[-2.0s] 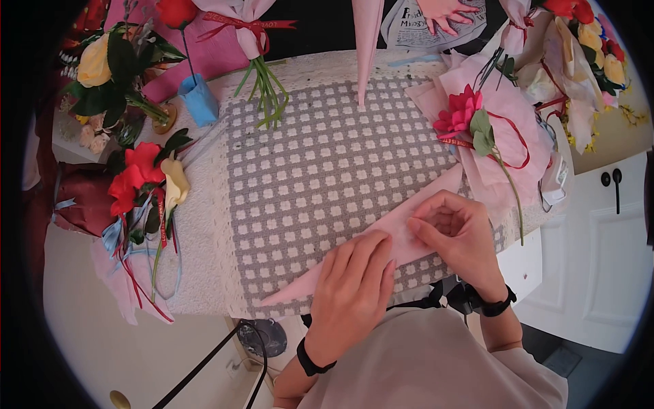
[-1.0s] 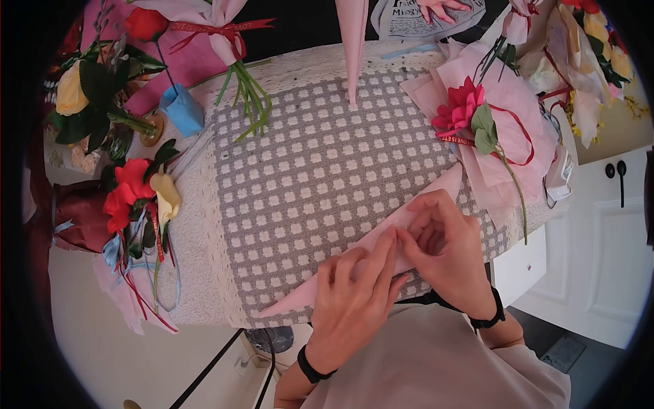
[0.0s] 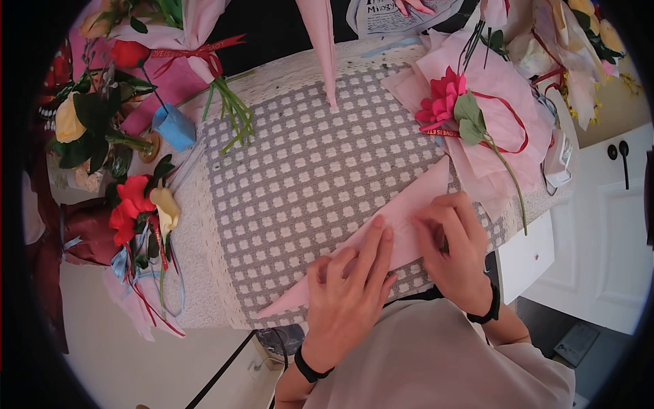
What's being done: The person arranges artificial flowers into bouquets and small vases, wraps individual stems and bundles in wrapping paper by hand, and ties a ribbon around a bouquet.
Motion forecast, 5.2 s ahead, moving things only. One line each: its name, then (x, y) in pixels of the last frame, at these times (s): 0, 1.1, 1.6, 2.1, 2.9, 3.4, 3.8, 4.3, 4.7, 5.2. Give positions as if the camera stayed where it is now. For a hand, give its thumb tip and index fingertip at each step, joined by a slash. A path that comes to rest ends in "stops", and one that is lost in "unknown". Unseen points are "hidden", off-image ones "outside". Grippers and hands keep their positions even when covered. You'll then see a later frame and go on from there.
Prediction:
pink wrapping paper cone: (382, 237) (386, 235) (385, 232) (389, 231) (389, 229) (386, 236) (390, 239) (375, 292) (366, 399) outside
left hand: (386, 277)/(383, 236) (393, 293)/(374, 243) (399, 307)/(373, 243) (407, 297)/(382, 240) (398, 306)/(376, 242) (397, 303)/(377, 245) (403, 292)/(385, 235) (374, 295)/(355, 242) (374, 387)/(341, 379) (389, 380)/(365, 386)
right hand: (420, 223)/(423, 216) (404, 291)/(413, 223) (399, 302)/(395, 231) (404, 293)/(402, 233) (404, 287)/(406, 222) (400, 287)/(405, 212) (435, 259)/(445, 215) (427, 327)/(436, 301) outside (426, 403)/outside

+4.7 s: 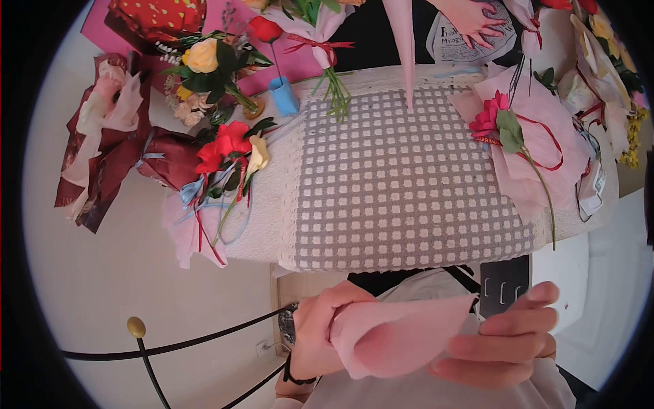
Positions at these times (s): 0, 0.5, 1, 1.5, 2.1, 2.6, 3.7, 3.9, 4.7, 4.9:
pink wrapping paper cone: (378, 333) (381, 361) (373, 359) (375, 340) (382, 338) (373, 344) (380, 344) (381, 342) (389, 346) (390, 340)
left hand: (389, 329)/(366, 296) (403, 333)/(382, 321) (390, 352)/(389, 328) (387, 333)/(379, 314) (395, 328)/(385, 311) (397, 313)/(378, 308) (385, 298)/(366, 301) (386, 299)/(369, 300) (413, 339)/(406, 315) (413, 334)/(407, 316)
right hand: (426, 354)/(437, 368) (429, 366)/(417, 365) (411, 368)/(397, 372) (409, 395)/(382, 404) (421, 365)/(399, 361) (430, 379)/(398, 365) (425, 371)/(422, 368) (416, 367)/(413, 363) (430, 361)/(423, 352) (432, 352)/(426, 343)

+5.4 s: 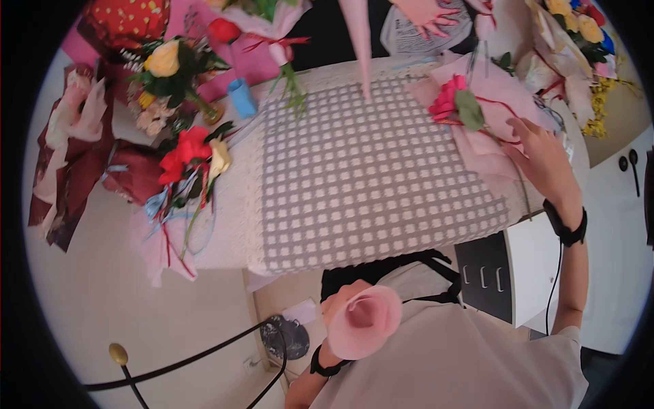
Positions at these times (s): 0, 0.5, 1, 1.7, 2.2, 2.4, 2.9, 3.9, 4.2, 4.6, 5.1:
pink wrapping paper cone: (363, 321) (368, 326) (377, 301) (374, 287) (370, 297) (368, 302) hidden hidden hidden (336, 237) (356, 240)
magenta dahlia stem: (449, 99) (466, 74) (566, 251) (482, 269) (348, 227) (365, 243) (389, 281) (352, 281) (350, 279) (351, 293) (358, 295)
left hand: (384, 304)/(371, 300) (387, 306)/(369, 292) (391, 297)/(371, 279) (394, 295)/(373, 269) (393, 300)/(374, 272) (394, 295)/(374, 269) (398, 292)/(384, 261) (386, 307)/(364, 258) (385, 313)/(365, 261) (372, 311)/(357, 268) (387, 316)/(368, 267)
right hand: (513, 147)/(513, 128) (531, 137)/(534, 133) (623, 224)/(633, 181) (422, 296)/(418, 253) (390, 328)/(375, 234) (399, 314)/(373, 262) (414, 309)/(406, 293) (390, 307)/(374, 294) (386, 301)/(368, 291) (380, 321)/(350, 309) (377, 320)/(346, 312)

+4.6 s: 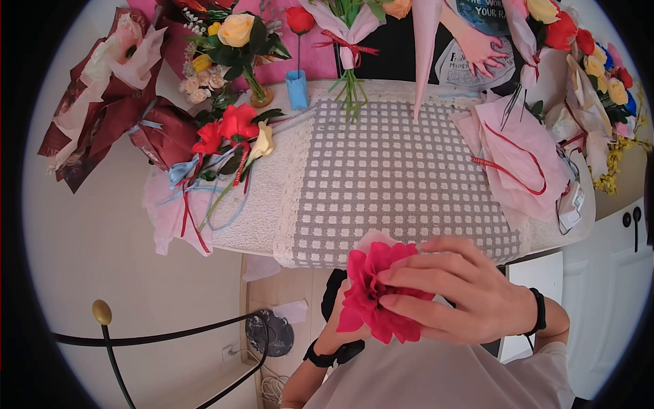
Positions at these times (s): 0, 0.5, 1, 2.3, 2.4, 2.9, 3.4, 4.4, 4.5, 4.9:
pink wrapping paper cone: (372, 239) (387, 246) (375, 236) (503, 8) (509, 116) (484, 51) (484, 46) (499, 42) (498, 43) (504, 46)
magenta dahlia stem: (383, 291) (387, 295) (384, 291) (507, 97) (523, 59) (479, 3) (499, 19) (536, 3) stops
left hand: (393, 313)/(384, 271) (403, 321)/(393, 273) (405, 319)/(399, 267) (519, 192)/(516, 138) (550, 150)/(525, 97) (520, 73)/(493, 35) (504, 53)/(486, 25) (507, 49)/(488, 21) (506, 49)/(487, 22) (517, 56)/(497, 25)
right hand: (416, 316)/(396, 300) (408, 317)/(387, 305) (414, 329)/(403, 303) (484, 239)/(501, 152) (474, 201)/(483, 154) (464, 95)/(466, 73) (545, 56)/(562, 19) outside outside outside

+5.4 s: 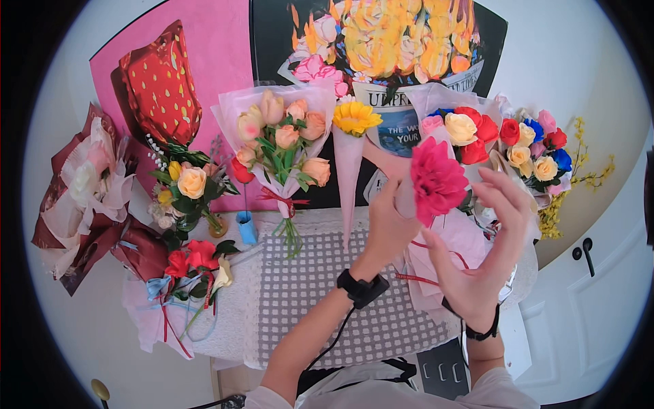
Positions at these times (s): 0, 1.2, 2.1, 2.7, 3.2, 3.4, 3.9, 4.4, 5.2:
pink wrapping paper cone: (405, 200) (406, 214) (407, 208) (400, 207) (387, 198) (389, 195) (383, 181) (388, 176) (389, 175)
magenta dahlia stem: (437, 180) (426, 176) (432, 169) (425, 174) (409, 163) (407, 155) (391, 134) (399, 130) (398, 129)
left hand: (427, 202)/(414, 177) (428, 205)/(417, 184) (427, 202)/(410, 188) (423, 202)/(408, 179) (414, 199)/(396, 178) (413, 194)/(394, 178) (401, 192)/(386, 185) (405, 184)/(391, 179) (407, 186)/(392, 169)
right hand: (430, 228)/(472, 176) (448, 204)/(452, 189) (446, 202)/(451, 188) (424, 217)/(424, 181) (399, 236)/(409, 195) (404, 213)/(427, 181) (408, 205)/(433, 181) (398, 211)/(412, 190) (397, 211)/(414, 189)

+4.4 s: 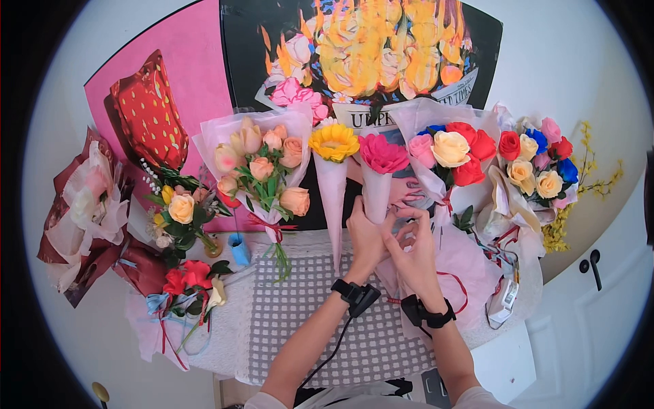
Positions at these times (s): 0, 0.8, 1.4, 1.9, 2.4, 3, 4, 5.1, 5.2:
left hand: (395, 208)/(380, 202) (397, 209)/(382, 191) (388, 242)/(357, 213) (328, 344)/(326, 333) (290, 360)/(289, 360) (283, 361)/(282, 381) (291, 365)/(288, 380) (278, 225)/(265, 211) (279, 221)/(271, 212)
right hand: (385, 237)/(401, 215) (384, 237)/(403, 213) (390, 236)/(410, 211) (402, 320)/(419, 282) (388, 355)/(399, 365) stops

